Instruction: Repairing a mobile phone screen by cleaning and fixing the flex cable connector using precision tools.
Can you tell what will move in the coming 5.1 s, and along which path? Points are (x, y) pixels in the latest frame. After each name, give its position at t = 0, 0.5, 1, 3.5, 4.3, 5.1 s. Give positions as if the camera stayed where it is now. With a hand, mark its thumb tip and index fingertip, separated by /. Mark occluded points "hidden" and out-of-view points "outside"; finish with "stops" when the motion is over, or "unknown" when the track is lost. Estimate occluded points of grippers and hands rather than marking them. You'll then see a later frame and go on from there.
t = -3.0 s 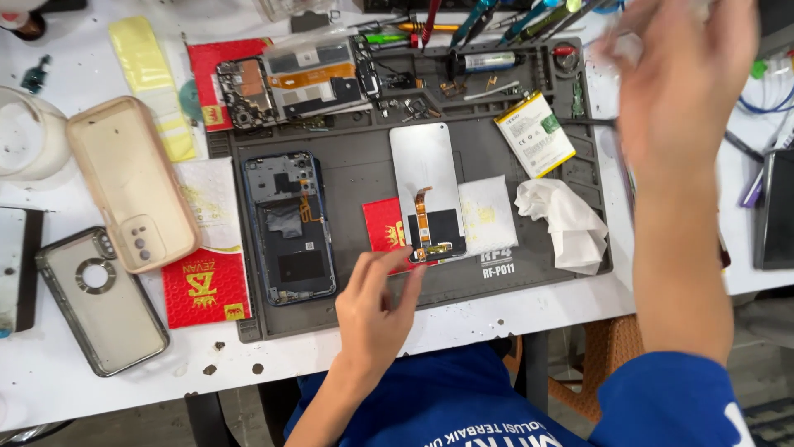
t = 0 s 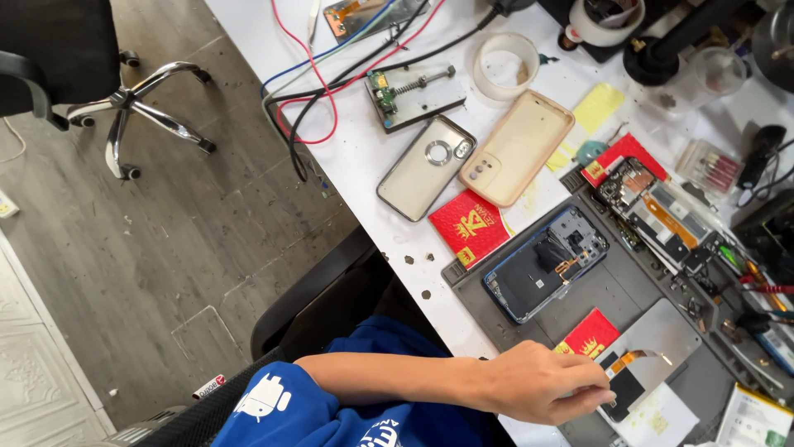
blue utility knife: hidden hidden hidden (579, 327) outside outside
left hand: (604, 394)/(596, 385) (603, 399)/(595, 391) (603, 416)/(601, 416) (508, 388)/(545, 388) (644, 429)/(659, 418) outside/(613, 435)

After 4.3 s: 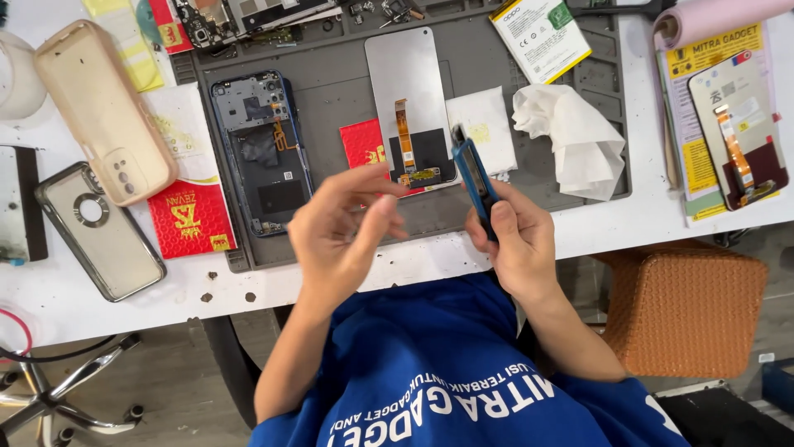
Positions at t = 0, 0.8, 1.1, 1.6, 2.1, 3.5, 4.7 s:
blue utility knife: (476, 184) (444, 232) (451, 246) (467, 150) (449, 140) (462, 141) (463, 143)
left hand: (387, 199)/(388, 172) (405, 227)/(397, 220) (402, 245)/(404, 242) (394, 196)/(386, 197) (390, 187)/(385, 176) (386, 181)/(391, 175) (380, 183)/(394, 173)
right hand: (496, 204)/(464, 185) (455, 235)/(450, 226) (456, 248)/(442, 232) (453, 148)/(414, 154) (406, 149)/(403, 144) (408, 148)/(408, 146) (415, 145)/(412, 147)

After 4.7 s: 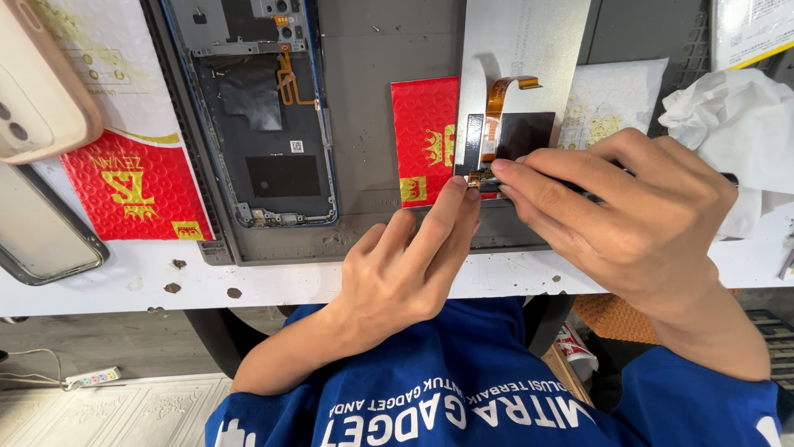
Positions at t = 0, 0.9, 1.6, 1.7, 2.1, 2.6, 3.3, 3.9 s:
silver-backed phone screen with orange flex cable: (517, 68) (517, 68) (517, 66) (561, 24) outside outside outside (709, 18)
blue utility knife: (602, 184) (598, 173) (641, 111) (689, 105) outside hidden outside outside
left hand: (448, 212)/(469, 195) (472, 222)/(471, 204) (470, 184)/(457, 117) (436, 182)/(445, 137) outside unknown
right hand: (513, 157)/(508, 160) (567, 169)/(560, 133) (570, 99)/(606, 112) (608, 95)/(674, 134) outside unknown

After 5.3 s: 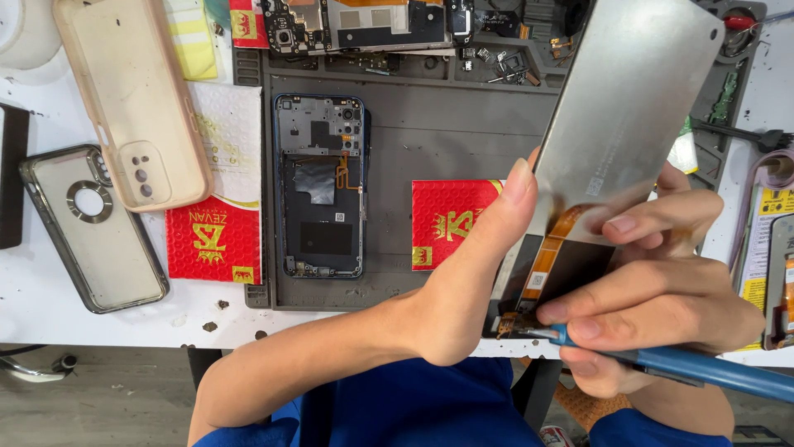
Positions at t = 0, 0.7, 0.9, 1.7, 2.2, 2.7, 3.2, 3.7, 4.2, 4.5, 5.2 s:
silver-backed phone screen with orange flex cable: (604, 168) (600, 165) (599, 165) (590, 162) (587, 165) (583, 166) (580, 163) stops
blue utility knife: (676, 364) (670, 360) (669, 362) (661, 352) (660, 352) (660, 350) (655, 343) (652, 346) (656, 342) stops
left hand: (538, 165)/(646, 222) (529, 162)/(649, 184) (527, 166)/(636, 177) (524, 159)/(637, 179) (524, 155)/(639, 180) (522, 158)/(629, 170) (517, 157)/(623, 183) (514, 159)/(603, 223) (511, 158)/(602, 215) (509, 155)/(616, 198) (511, 155)/(610, 219)
right hand: (584, 344)/(580, 336) (576, 339)/(575, 335) (572, 345)/(571, 336) (561, 330)/(566, 324) (564, 326)/(567, 321) (560, 331)/(562, 324) (557, 314)/(560, 313) (559, 317)/(559, 318) (555, 316)/(556, 314) stops

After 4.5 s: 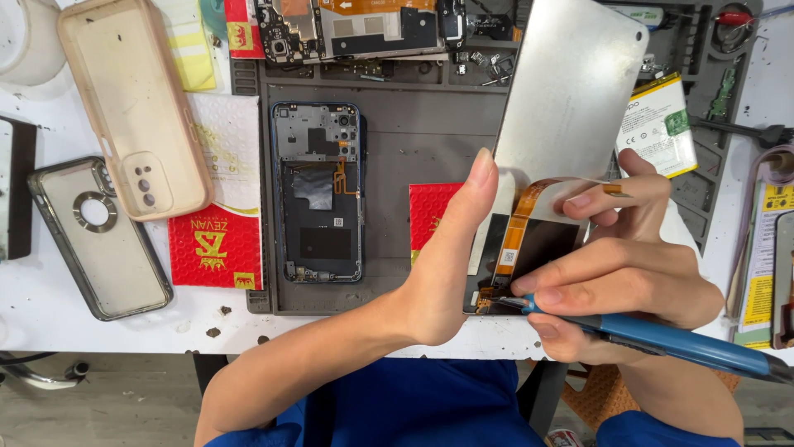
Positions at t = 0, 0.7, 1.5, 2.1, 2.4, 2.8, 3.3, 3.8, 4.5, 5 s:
blue utility knife: (645, 335) (645, 335) (652, 338) (639, 333) (640, 328) (644, 330) (643, 329) (634, 322) (626, 311) (639, 317)
left hand: (495, 156)/(602, 195) (497, 155)/(596, 216) (502, 164)/(611, 204) (495, 162)/(602, 222) (497, 155)/(590, 233) (496, 156)/(596, 223) (497, 158)/(595, 230) (493, 153)/(597, 195) (488, 141)/(586, 189) (482, 140)/(597, 191)
right hand: (542, 314)/(545, 308) (546, 312)/(551, 308) (552, 321)/(560, 317) (547, 319)/(557, 316) (549, 313)/(552, 308) (548, 310)/(552, 309) (548, 313)/(556, 307) (543, 302)/(553, 297) (549, 292)/(553, 289) (544, 286)/(546, 283)

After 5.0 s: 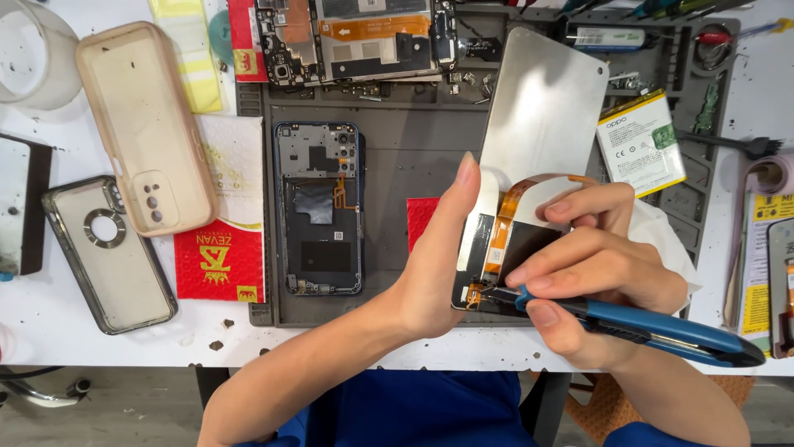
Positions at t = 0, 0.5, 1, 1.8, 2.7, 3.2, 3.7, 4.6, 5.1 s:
silver-backed phone screen with orange flex cable: (530, 174) (533, 168) (533, 169) (531, 165) (528, 163) (529, 164) (528, 164) (521, 169) (431, 129)
blue utility knife: (627, 324) (626, 327) (620, 322) (609, 314) (605, 312) (605, 314) (607, 306) (618, 287) (574, 357)
left hand: (473, 157)/(582, 204) (473, 152)/(585, 197) (478, 155)/(575, 208) (477, 156)/(562, 217) (477, 156)/(561, 216) (478, 157)/(568, 210) (480, 156)/(567, 210) (468, 155)/(579, 211) (367, 124)/(503, 141)
right hand: (536, 295)/(538, 292) (537, 301)/(539, 296) (533, 306)/(537, 296) (531, 299)/(540, 295) (529, 301)/(537, 296) (532, 306)/(543, 295) (536, 298)/(541, 290) (660, 388)/(597, 304) (536, 332)/(562, 315)

